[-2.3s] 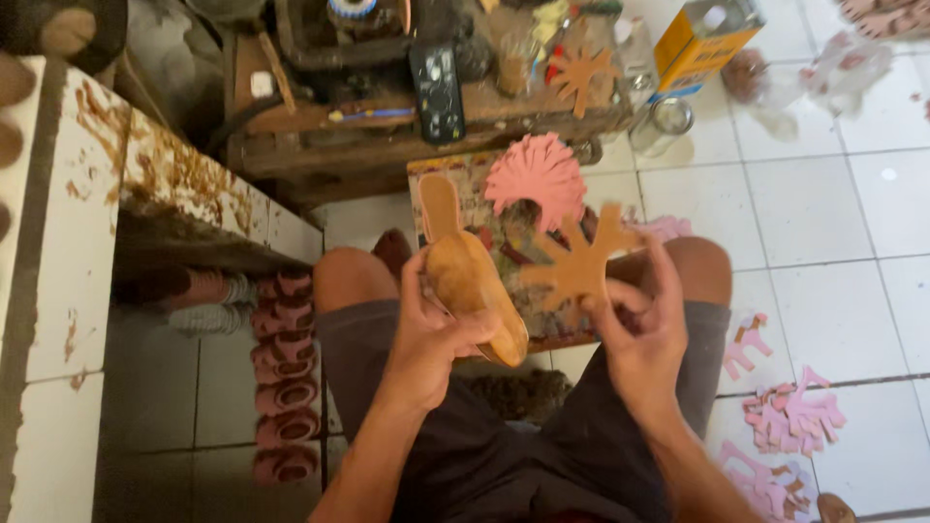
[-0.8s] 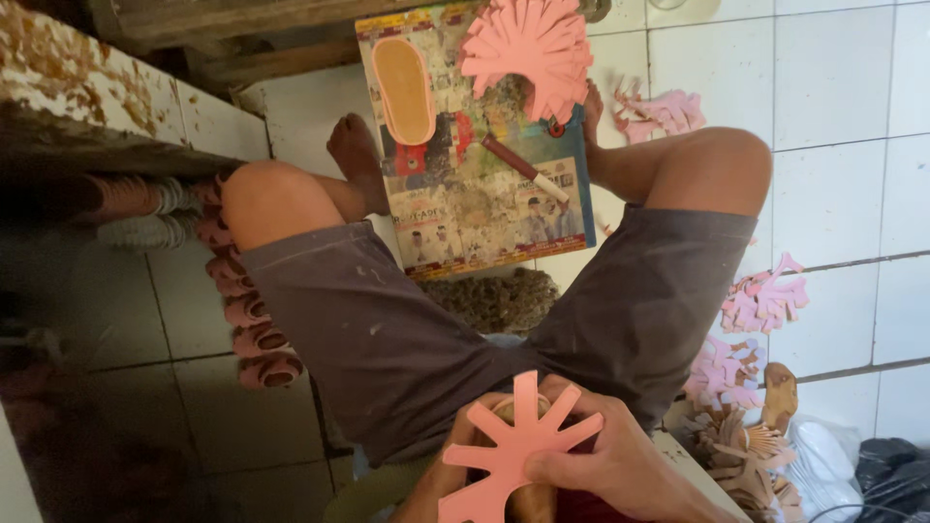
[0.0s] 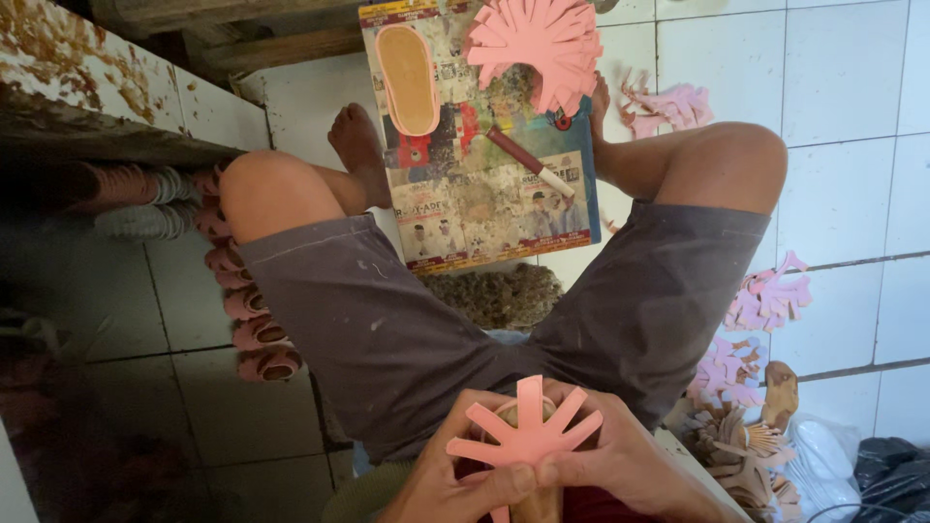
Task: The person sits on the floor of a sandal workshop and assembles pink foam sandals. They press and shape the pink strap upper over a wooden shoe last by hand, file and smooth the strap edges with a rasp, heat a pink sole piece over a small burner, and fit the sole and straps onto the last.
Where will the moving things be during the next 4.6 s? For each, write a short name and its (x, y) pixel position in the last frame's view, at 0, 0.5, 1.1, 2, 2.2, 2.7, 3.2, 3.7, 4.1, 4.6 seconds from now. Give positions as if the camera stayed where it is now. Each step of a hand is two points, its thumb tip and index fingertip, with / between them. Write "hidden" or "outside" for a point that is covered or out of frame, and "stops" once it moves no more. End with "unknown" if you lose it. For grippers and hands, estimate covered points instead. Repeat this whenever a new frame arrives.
wooden shoe last with insole: (535, 472) (533, 473) (533, 473) (518, 488) (511, 494) (495, 502) (491, 507) (502, 509) (532, 492) (576, 489)
pink fan-shaped toe strap upper: (525, 440) (523, 435) (523, 440) (505, 464) (492, 471) (473, 478) (464, 488) (486, 522) (526, 455) (583, 457)
left hand: (519, 464)/(514, 410) (516, 460)/(513, 416) (518, 463)/(515, 411) (494, 489)/(494, 426) (486, 489)/(498, 417) (458, 493)/(457, 436) (449, 489)/(446, 440) (469, 491)/(472, 432) (521, 476)/(532, 405) (548, 472)/(532, 453)
right hand: (541, 471)/(502, 411) (544, 468)/(504, 409) (542, 467)/(505, 412) (547, 483)/(513, 411) (544, 480)/(535, 462) (543, 463)/(537, 474) (525, 476)/(519, 477) (526, 503)/(438, 388) (541, 503)/(518, 419) (616, 480)/(566, 423)

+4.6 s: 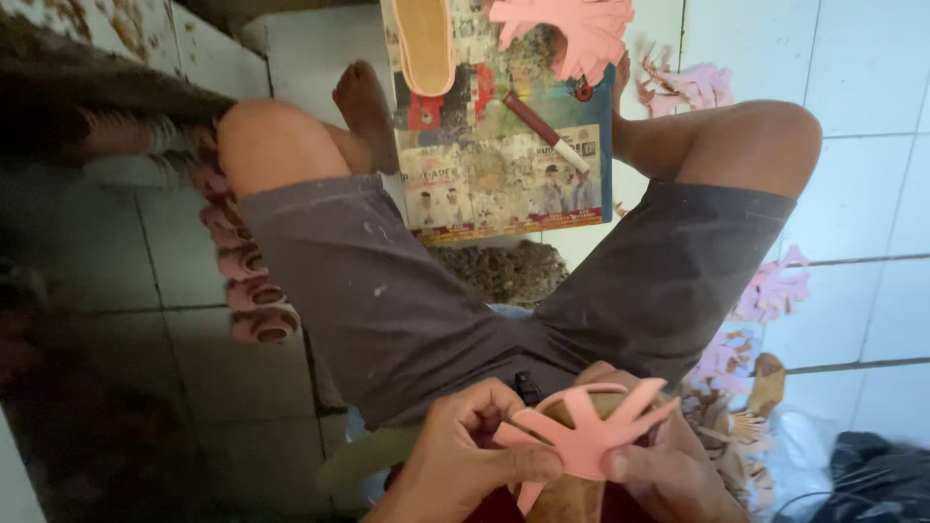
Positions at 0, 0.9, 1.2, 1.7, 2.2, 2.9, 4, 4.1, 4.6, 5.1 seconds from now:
wooden shoe last with insole: (577, 465) (517, 404) (532, 408) (585, 454) (608, 482) (532, 468) (533, 466) (532, 469) (559, 486) (523, 455)
pink fan-shaped toe strap upper: (586, 434) (514, 348) (533, 361) (595, 426) (606, 501) (546, 437) (545, 449) (543, 453) (565, 500) (529, 445)
left hand: (549, 447)/(533, 428) (466, 356)/(489, 325) (484, 353)/(499, 348) (539, 409)/(543, 418) (563, 470)/(660, 331) (538, 424)/(532, 386) (528, 449)/(526, 403) (526, 454)/(525, 410) (543, 481)/(558, 473) (511, 438)/(501, 376)
right hand: (620, 459)/(569, 400) (531, 376)/(508, 313) (560, 385)/(533, 334) (643, 421)/(607, 386) (647, 504)/(607, 432) (575, 386)/(565, 367) (563, 416)/(555, 387) (564, 419)/(553, 395) (601, 517)/(588, 492) (641, 413)/(553, 380)

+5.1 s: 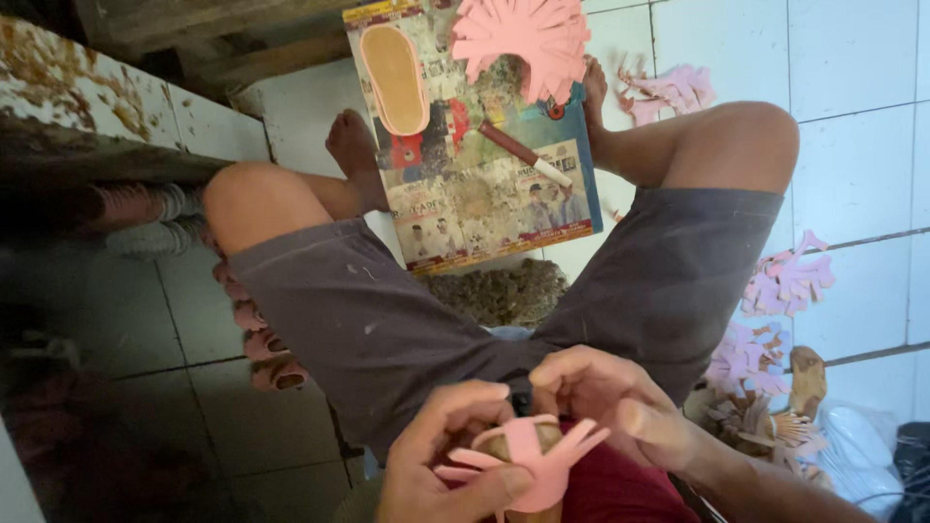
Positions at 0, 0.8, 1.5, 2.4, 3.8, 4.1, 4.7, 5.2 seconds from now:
wooden shoe last with insole: (526, 479) (495, 503) (519, 485) (537, 516) (563, 493) (556, 494) (536, 461) (445, 306)
pink fan-shaped toe strap upper: (532, 468) (489, 489) (520, 469) (549, 509) (555, 475) (552, 485) (534, 436) (444, 271)
left hand: (512, 462)/(498, 399) (456, 495)/(459, 427) (501, 465)/(499, 417) (542, 492)/(534, 462) (511, 462)/(524, 445) (521, 439)/(529, 454) (525, 438)/(527, 371) (486, 283)/(472, 247)
right hand: (630, 423)/(544, 398) (516, 433)/(511, 438) (559, 423)/(558, 414) (568, 472)/(487, 415) (593, 471)/(576, 362) (594, 495)/(579, 358) (560, 435)/(556, 329) (769, 209)/(778, 192)

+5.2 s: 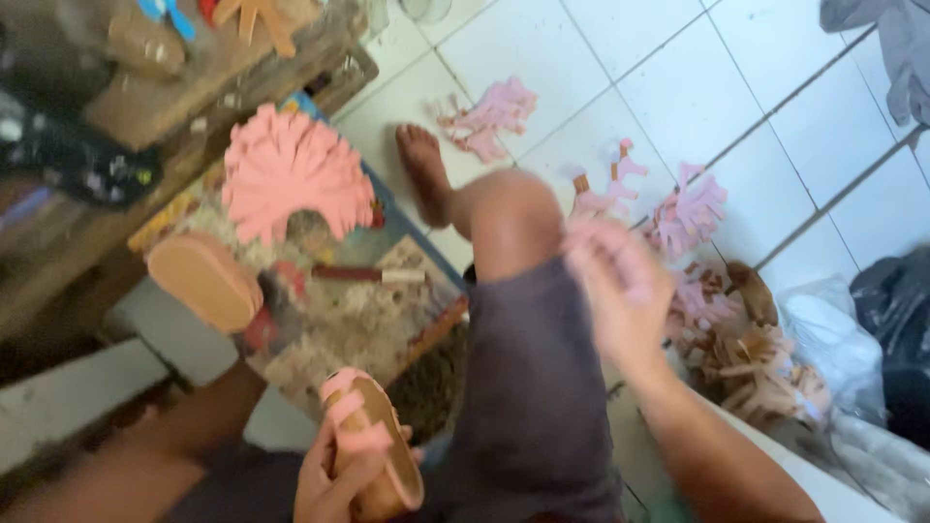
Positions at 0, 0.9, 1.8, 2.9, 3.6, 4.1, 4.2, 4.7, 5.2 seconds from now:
wooden shoe last with insole: (372, 447) (352, 396) (312, 399) (312, 399) (350, 355) (353, 410) (354, 415) (371, 455) (363, 493)
pink fan-shaped toe strap upper: (355, 414) (344, 376) (300, 369) (300, 369) (312, 343) (318, 403) (320, 408) (319, 449) (310, 483)
pink heel and ankle strap: (497, 112) (475, 72) (410, 431) (395, 461) (423, 426) (397, 475) (397, 477) (400, 454) (382, 490)
left hand: (373, 444)/(361, 389) (340, 373)/(314, 371) (412, 426)/(429, 407) (419, 449)/(435, 421) (338, 334)/(313, 309) (349, 402)/(357, 370) (355, 407)/(371, 370) (393, 447)/(357, 389) (383, 487)/(353, 436)
right hand: (578, 255)/(578, 234) (479, 61)/(472, 53) (523, 358)/(516, 339) (441, 460)/(434, 428) (463, 411)/(458, 393) (453, 433)/(450, 420) (449, 438)/(441, 426) (428, 464)/(422, 412) (422, 522)/(405, 474)

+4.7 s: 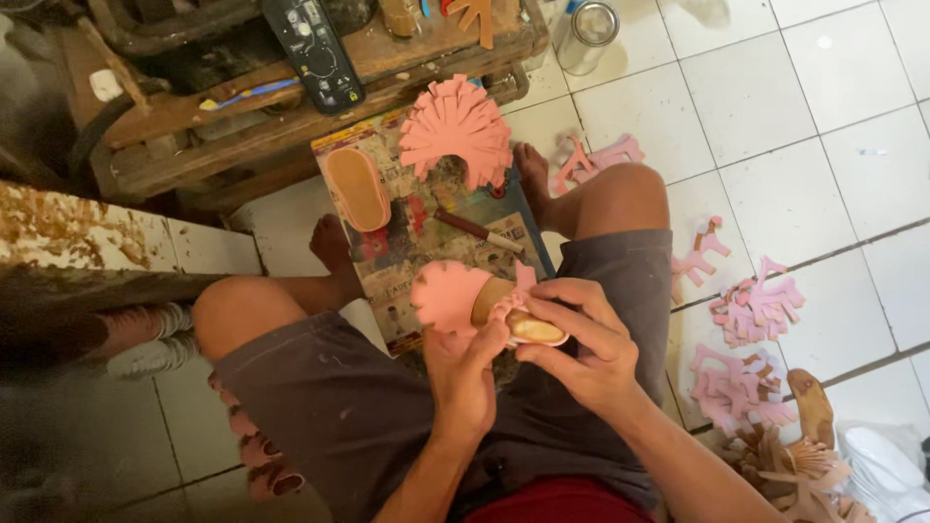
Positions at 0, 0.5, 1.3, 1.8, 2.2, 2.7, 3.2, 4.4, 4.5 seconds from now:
wooden shoe last with insole: (491, 308) (476, 334) (472, 345) (490, 273) (497, 255) (324, 355) (339, 352) (371, 376) (368, 376)
pink fan-shaped toe strap upper: (448, 295) (428, 322) (427, 334) (453, 263) (483, 224) (312, 329) (334, 332) (382, 352) (380, 357)
pink heel and ankle strap: (517, 311) (497, 328) (494, 339) (511, 297) (504, 292) (338, 367) (351, 358) (362, 374) (357, 370)
left hand: (496, 324)/(474, 279) (473, 358)/(456, 317) (473, 374)/(451, 307) (503, 335)/(466, 302) (496, 317)/(471, 308) (340, 353)/(319, 359) (341, 346)/(328, 345) (376, 420)/(356, 397) (376, 422)/(355, 405)
right hand: (519, 350)/(533, 300) (505, 387)/(515, 330) (514, 382)/(512, 341) (537, 302)/(527, 267) (539, 300)/(528, 294) (346, 358)/(327, 342) (337, 320)/(331, 318) (382, 409)/(370, 354) (380, 413)/(369, 363)

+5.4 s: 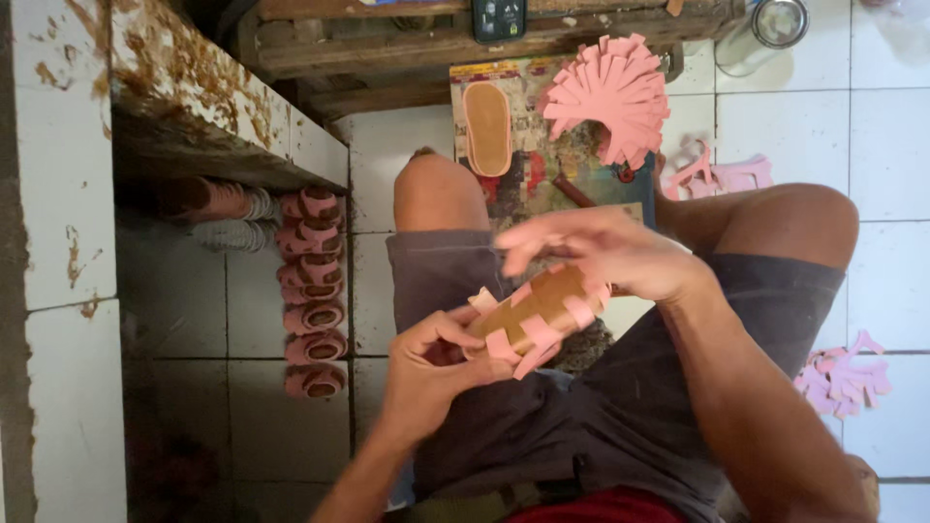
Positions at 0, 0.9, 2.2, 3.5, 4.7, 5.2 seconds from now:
wooden shoe last with insole: (538, 312) (563, 280) (494, 291) (532, 260) (494, 250) (442, 245)
pink fan-shaped toe strap upper: (575, 305) (562, 234) (518, 305) (573, 225) (488, 199) (435, 203)
pink heel and ankle strap: (514, 346) (554, 308) (474, 300) (490, 290) (495, 290) (446, 282)
left hand: (494, 365)/(475, 348) (497, 322)/(565, 308) (484, 317)/(464, 309) (510, 317)/(485, 308) (475, 264)/(468, 199) (404, 226)/(428, 192)
right hand: (550, 297)/(497, 243) (532, 231)/(530, 236) (488, 277)/(469, 250) (614, 255)/(613, 205) (534, 278)/(522, 202) (483, 240)/(462, 182)

